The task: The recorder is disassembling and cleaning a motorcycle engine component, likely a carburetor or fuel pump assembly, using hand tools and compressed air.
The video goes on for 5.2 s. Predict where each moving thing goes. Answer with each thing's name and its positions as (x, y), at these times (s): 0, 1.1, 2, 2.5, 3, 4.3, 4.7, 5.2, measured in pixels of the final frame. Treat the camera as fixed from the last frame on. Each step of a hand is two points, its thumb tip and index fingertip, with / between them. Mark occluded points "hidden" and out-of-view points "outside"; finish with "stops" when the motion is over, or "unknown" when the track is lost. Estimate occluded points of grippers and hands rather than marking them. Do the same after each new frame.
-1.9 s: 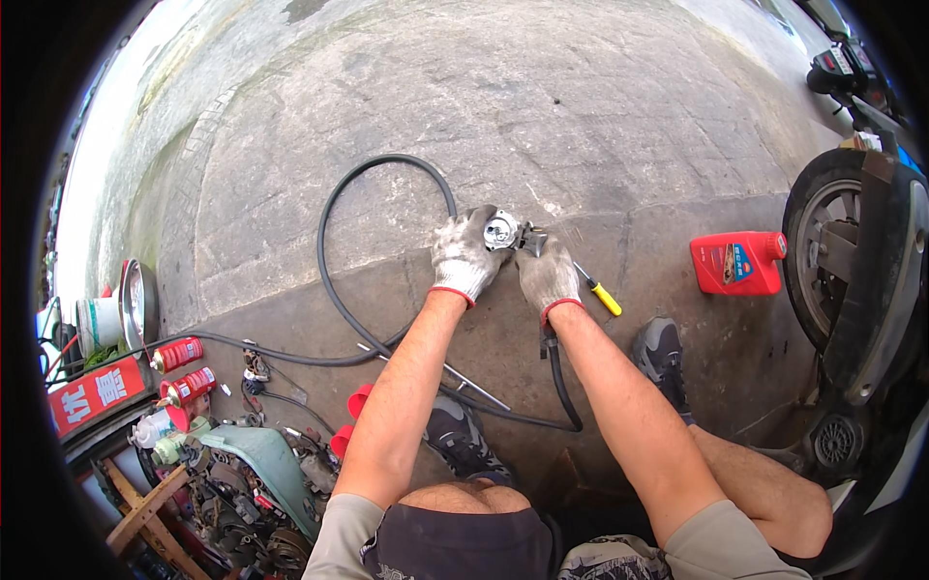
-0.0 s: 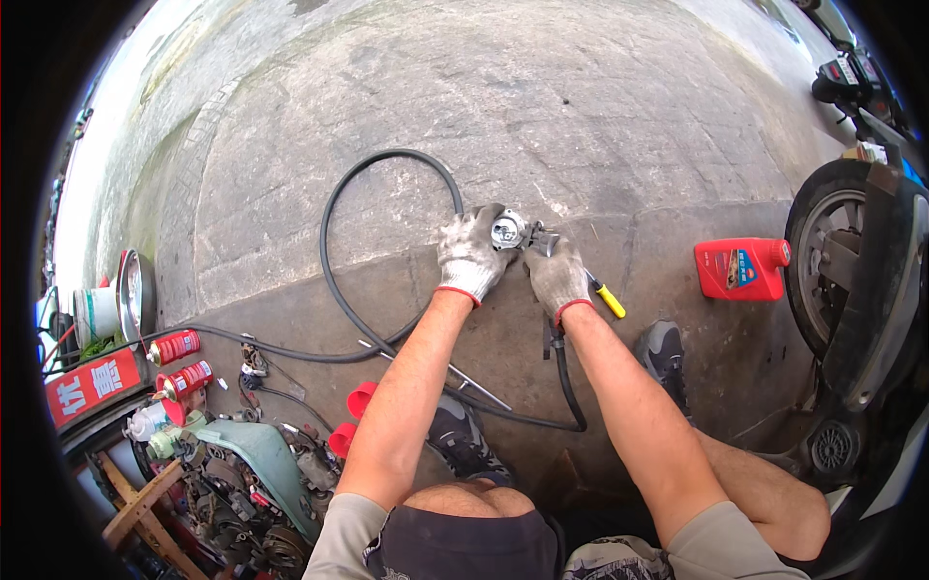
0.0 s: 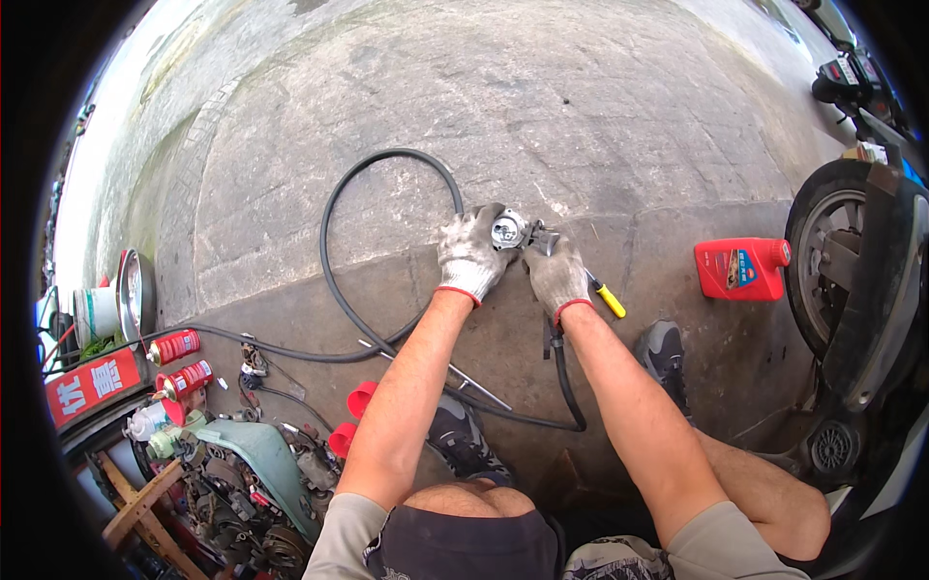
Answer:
round silver carburetor bowl: (507, 229) (503, 238) (514, 281) stops
metal air blow gun on black hose: (541, 241) (587, 257) (651, 267) stops
thin dark metal rod tool with socket end: hidden (564, 294) (562, 285) (580, 253) (568, 272) (565, 257) stops
left hand: (513, 248)/(497, 210) (507, 256)/(495, 216) (521, 297)/(505, 256) (523, 292)/(509, 255) stops
right hand: (529, 250)/(542, 252) (592, 261)/(599, 248) (581, 304)/(591, 295) (560, 267)/(554, 269) (534, 277)/(535, 276) stops

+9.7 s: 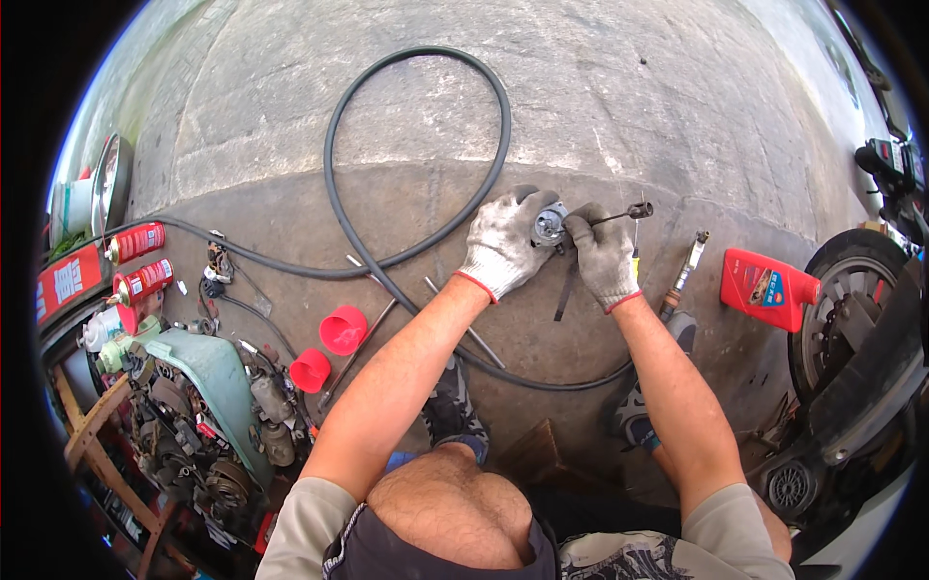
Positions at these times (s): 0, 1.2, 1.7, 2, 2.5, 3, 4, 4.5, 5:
thin dark metal rod tool with socket end: (611, 217) (601, 221) (597, 223) (605, 220) (583, 208) (589, 206) (592, 213) (596, 234) (595, 238)
right hand: (571, 220)/(569, 224) (561, 218)/(557, 217) (559, 222)/(553, 222) (564, 215)/(558, 217) (551, 211)/(549, 209) (550, 210)/(547, 209) (554, 217)/(549, 216) (555, 231)/(553, 227) (554, 232)/(548, 234)

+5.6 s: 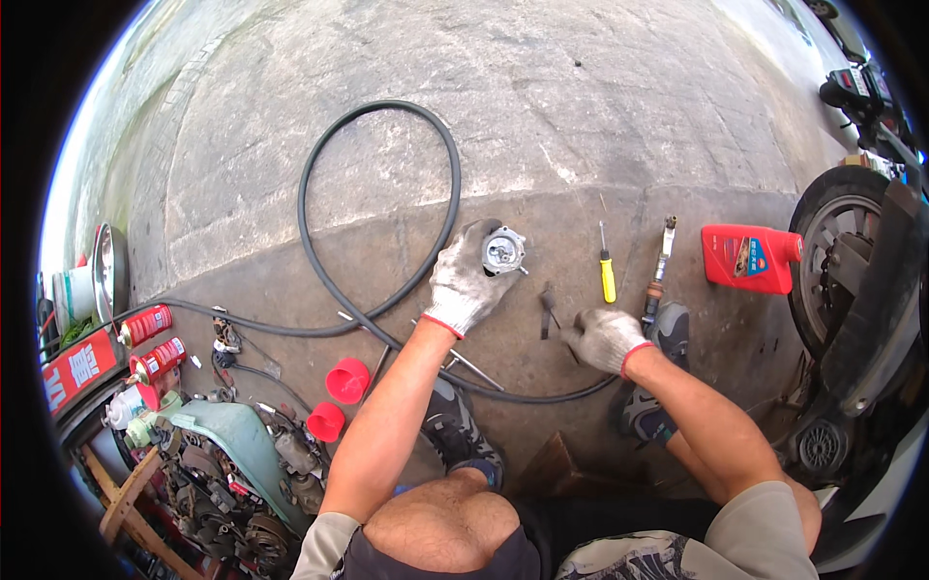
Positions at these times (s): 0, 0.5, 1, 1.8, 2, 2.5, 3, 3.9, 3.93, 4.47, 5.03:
yellow-handled screwdriver: (607, 271) (594, 265) (545, 279) (532, 266) (525, 263) (520, 258) (524, 257) (529, 268) (531, 272) (523, 275) hidden
right hand: (564, 331)/(588, 335) (599, 274)/(597, 249) (549, 286)/(543, 268) (537, 290)/(539, 287) (531, 282)/(537, 288) (553, 274)/(550, 271) (550, 276)/(546, 268) (546, 283)/(550, 275) (543, 284)/(549, 275) (526, 284)/(536, 273) (540, 280)/(535, 275)

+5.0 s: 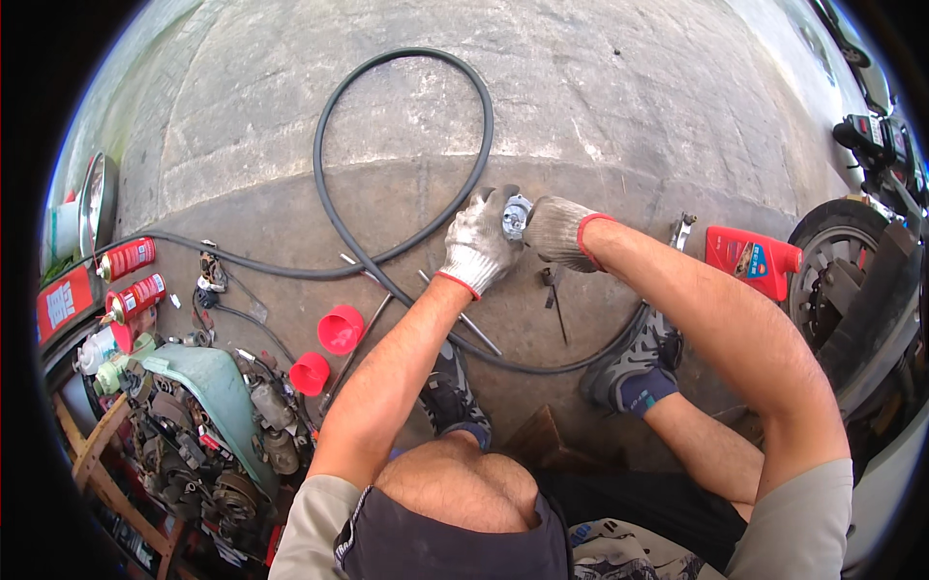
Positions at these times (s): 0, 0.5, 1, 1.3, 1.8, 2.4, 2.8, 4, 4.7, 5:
round silver carburetor bowl: (515, 217) (515, 215) (516, 215) (514, 214) (506, 204) stops
metal air blow gun on black hose: (681, 231) (681, 231) (681, 231) (681, 231) (683, 235) (675, 246) (661, 236) (547, 207) (543, 215) (551, 215)
yellow-handled screwdriver: hidden hidden hidden (594, 234) (600, 283) stops
left hand: (523, 234)/(511, 188) (525, 229)/(512, 187) (526, 227)/(509, 187) (529, 231)/(507, 186) (522, 225)/(494, 175) (518, 222)/(489, 171) (520, 218)/(492, 172) (513, 210)/(496, 172) stops
right hand: (551, 247)/(547, 243) (544, 251)/(539, 243) (542, 254)/(543, 243) (586, 250)/(588, 242) (673, 248)/(692, 240) (681, 251)/(662, 223) (663, 242)/(618, 212) (535, 221)/(540, 199) (530, 225)/(538, 209) (538, 227)/(546, 211)

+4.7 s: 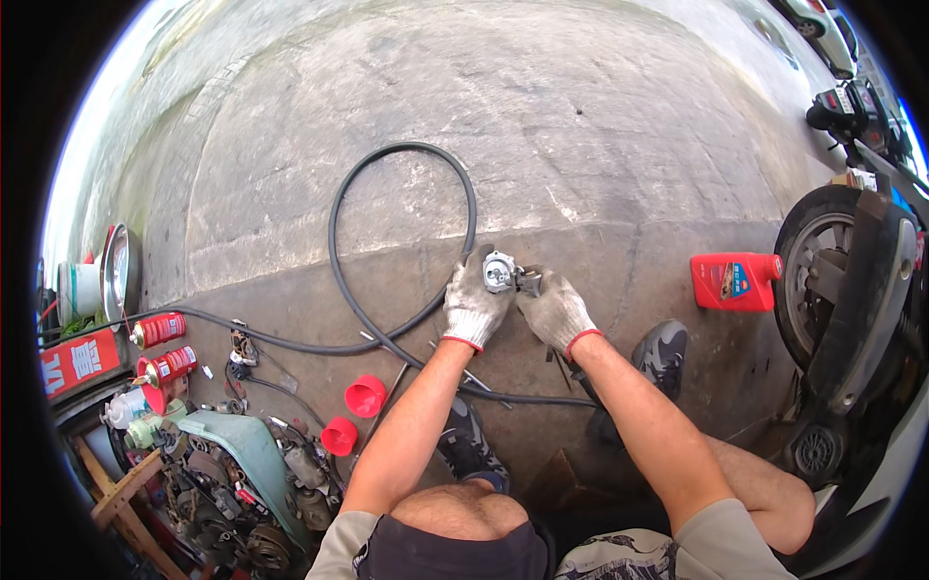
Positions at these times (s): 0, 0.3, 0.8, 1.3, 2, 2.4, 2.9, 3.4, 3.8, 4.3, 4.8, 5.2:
metal air blow gun on black hose: (530, 281) (536, 280) (616, 261) (637, 260) (642, 267) stops
thin dark metal rod tool with socket end: (563, 371) (563, 371) (563, 371) (563, 371) (553, 347) (551, 344) (601, 276) (557, 297) (554, 292) (557, 292) (545, 280) (539, 274)
left hand: (506, 281)/(486, 247) (507, 282)/(487, 247) (513, 290)/(485, 247) (503, 293)/(475, 248) (510, 292)/(479, 249) (512, 293)/(481, 249) (516, 297)/(488, 257) (516, 297)/(497, 263) (512, 295)/(494, 261) (517, 292)/(501, 267) (522, 286)/(507, 271) (525, 293)/(503, 265)
right hand: (523, 290)/(529, 274) (530, 291)/(537, 275) (617, 274)/(621, 268) (635, 295)/(647, 275) (560, 363)/(567, 350) (558, 369)/(567, 361) (570, 284)/(556, 281) (524, 294)/(519, 288) (518, 297)/(513, 289) (521, 296)/(514, 291) (520, 281)/(514, 277) (520, 278)/(518, 275)

